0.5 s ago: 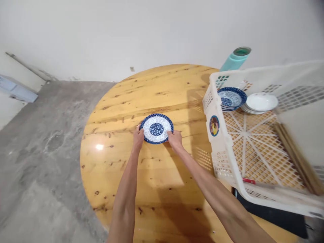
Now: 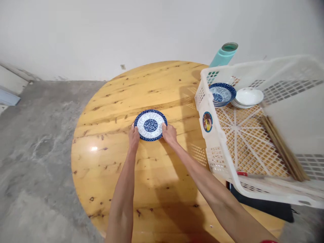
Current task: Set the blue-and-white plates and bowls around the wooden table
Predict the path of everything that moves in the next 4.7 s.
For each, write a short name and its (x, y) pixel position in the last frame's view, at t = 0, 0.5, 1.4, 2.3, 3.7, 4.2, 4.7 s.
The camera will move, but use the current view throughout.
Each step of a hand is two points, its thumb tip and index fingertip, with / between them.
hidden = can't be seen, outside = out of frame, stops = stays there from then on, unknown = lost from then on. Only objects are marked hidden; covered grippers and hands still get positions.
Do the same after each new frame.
blue-and-white patterned plate: (150, 126) (151, 125) (152, 123) (154, 199) (148, 198) (142, 194) (143, 195)
left hand: (137, 126)/(139, 123) (136, 128)/(138, 126) (127, 132)/(129, 134) (134, 200)/(133, 203) (130, 203)/(127, 215) (123, 200)/(125, 204) (124, 201)/(122, 213)

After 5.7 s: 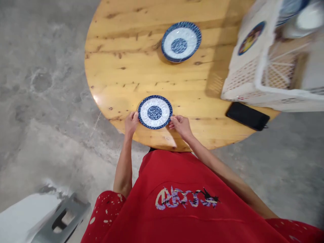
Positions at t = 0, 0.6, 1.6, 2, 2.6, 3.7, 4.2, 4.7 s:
blue-and-white patterned plate: (181, 42) (181, 42) (181, 42) (181, 42) (181, 42) (181, 42) (177, 42) (185, 33)
left hand: (136, 113)/(138, 118) (131, 114)/(134, 115) (139, 103)/(140, 104) (139, 101)/(139, 100) (139, 104)/(141, 102) (152, 53)/(153, 58) (159, 47)/(158, 49) (156, 42)/(157, 42)
right hand: (169, 117)/(170, 121) (179, 125)/(178, 127) (188, 115)/(183, 118) (197, 105)/(192, 109) (194, 105)/(191, 109) (197, 55)/(195, 55) (193, 46)/(192, 47) unknown

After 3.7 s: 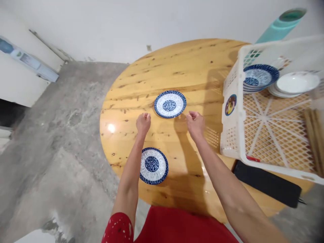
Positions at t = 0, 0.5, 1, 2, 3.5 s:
blue-and-white patterned plate: (170, 104) (170, 104) (170, 106) (95, 210) (108, 132)
left hand: (148, 115)/(150, 117) (155, 107)/(155, 108) (149, 110)/(150, 110) (83, 211)/(89, 202) (100, 127)/(102, 129)
right hand: (187, 116)/(187, 113) (184, 106)/(184, 105) unknown

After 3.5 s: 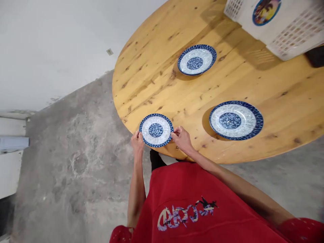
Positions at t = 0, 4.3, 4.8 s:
blue-and-white patterned plate: (156, 130) (151, 108) (151, 109)
left hand: (140, 133)/(144, 135) (140, 105)/(142, 106) unknown
right hand: (171, 133)/(173, 133) (232, 128)/(232, 128) (233, 127)/(230, 128)

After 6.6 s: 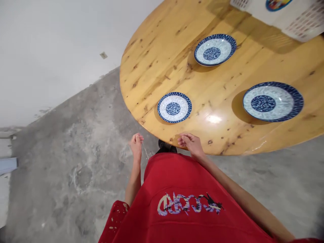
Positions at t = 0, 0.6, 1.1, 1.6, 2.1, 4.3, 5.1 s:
blue-and-white patterned plate: (215, 51) (215, 51) (215, 51) (215, 51) (215, 51) (201, 33) (143, 61)
left hand: (138, 134)/(140, 134) (145, 135)/(148, 136) (116, 128)/(120, 129) (120, 123)/(123, 123) (116, 116)/(120, 117) (179, 33)/(179, 34) (137, 52)/(139, 54)
right hand: (180, 136)/(181, 136) (173, 136)/(174, 137) (169, 120)/(167, 122) (169, 121)/(168, 123) (165, 131)/(164, 134) (205, 49)/(208, 44) unknown

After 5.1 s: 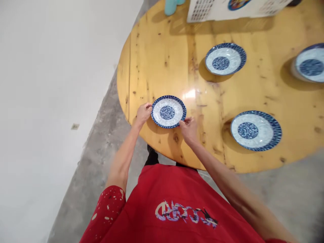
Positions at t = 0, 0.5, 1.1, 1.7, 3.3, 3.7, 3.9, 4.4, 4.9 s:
blue-and-white patterned plate: (168, 112) (162, 106) (161, 106) (162, 109) stops
blue-and-white patterned plate: (224, 60) (224, 60) (224, 60) (224, 60) (228, 52) (221, 62) (208, 68) (122, 94) (102, 96)
left hand: (151, 108)/(154, 108) (147, 100)/(150, 101) (147, 99)/(150, 99) (133, 108)/(136, 108) (203, 60)/(203, 64) unknown

